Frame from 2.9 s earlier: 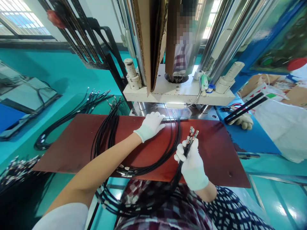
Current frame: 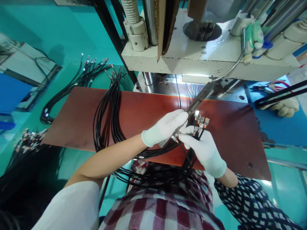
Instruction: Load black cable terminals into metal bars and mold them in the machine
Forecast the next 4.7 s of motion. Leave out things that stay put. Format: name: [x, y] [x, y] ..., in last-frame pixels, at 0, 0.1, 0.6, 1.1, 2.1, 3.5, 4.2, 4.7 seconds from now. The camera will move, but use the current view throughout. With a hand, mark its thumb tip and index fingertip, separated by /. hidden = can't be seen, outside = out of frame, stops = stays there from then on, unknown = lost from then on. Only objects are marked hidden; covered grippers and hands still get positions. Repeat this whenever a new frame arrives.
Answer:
long metal bar: [187, 114] [187, 114] [186, 112] [184, 112] [184, 114] [193, 118] [187, 115] [187, 117]
black cable bundle with metal terminals: [137, 178] [137, 178] [136, 178] [136, 178] [136, 176] [137, 175] [139, 183] [141, 179]
left hand: [190, 113]/[183, 128] [190, 114]/[183, 127] [188, 112]/[181, 124] [186, 111]/[181, 124] [189, 111]/[180, 123] [192, 123]/[179, 128] [192, 117]/[181, 125] [189, 117]/[182, 130]
right hand: [179, 134]/[185, 142] [179, 133]/[184, 142] [192, 129]/[189, 130] [209, 117]/[196, 126] [188, 137]/[191, 133] [186, 130]/[186, 131] [221, 143]/[217, 145] [204, 123]/[199, 130]

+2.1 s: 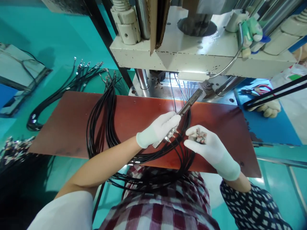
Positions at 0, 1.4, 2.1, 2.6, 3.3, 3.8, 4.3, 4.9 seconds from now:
long metal bar: [178, 118] [187, 121] [181, 119] [181, 120] [182, 124] [181, 122] [182, 123] [180, 123]
black cable bundle with metal terminals: [132, 181] [133, 181] [135, 189] [137, 185] [135, 181] [135, 180] [135, 181] [134, 185]
left hand: [183, 115]/[175, 126] [186, 126]/[174, 131] [186, 120]/[176, 128] [183, 121]/[177, 132] [183, 127]/[173, 133] [182, 124]/[176, 133] [183, 128]/[173, 133] [181, 123]/[177, 134]
right hand: [183, 140]/[186, 136] [181, 132]/[181, 134] [213, 145]/[210, 147] [198, 125]/[193, 132] [185, 130]/[188, 138] [185, 130]/[187, 137] [184, 130]/[185, 135] [191, 139]/[186, 141]

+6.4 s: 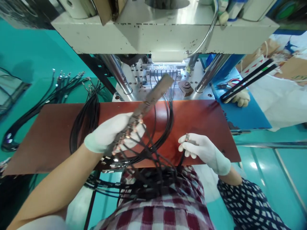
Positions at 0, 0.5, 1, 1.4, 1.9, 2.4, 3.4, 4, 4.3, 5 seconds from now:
long metal bar: [139, 114] [155, 130] [155, 126] [155, 127] [156, 127] [153, 127] [148, 126] [151, 127] [150, 128] [153, 128]
black cable bundle with metal terminals: [118, 189] [119, 191] [119, 185] [118, 184] [117, 182] [116, 183] [115, 182] [117, 182] stops
left hand: [137, 118]/[134, 132] [157, 129]/[157, 138] [156, 128]/[154, 137] [156, 129]/[152, 138] [158, 130]/[152, 138] [155, 128]/[151, 137] [151, 126]/[147, 135] [153, 130]/[147, 136] [152, 128]/[151, 137] [154, 131]/[148, 137]
right hand: [181, 144]/[179, 143] [179, 123]/[180, 129] [174, 124]/[175, 131] [169, 123]/[171, 131] [168, 124]/[172, 132] [177, 133]/[176, 128] [167, 120]/[173, 129] [169, 121]/[176, 130] [169, 122]/[177, 130] [172, 124]/[172, 128]

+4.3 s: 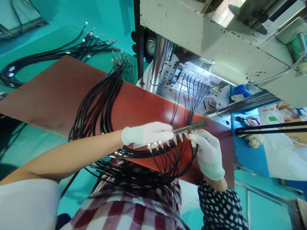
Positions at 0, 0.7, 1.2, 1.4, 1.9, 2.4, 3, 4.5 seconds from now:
left hand: [176, 135]/[166, 142] [175, 139]/[162, 140] stops
right hand: [190, 135]/[195, 146] [190, 137]/[188, 141] [192, 137]/[191, 143] [189, 141]/[192, 138] [182, 143]/[183, 153] [183, 140]/[184, 153] [177, 144]/[178, 144] [159, 149]/[161, 150]

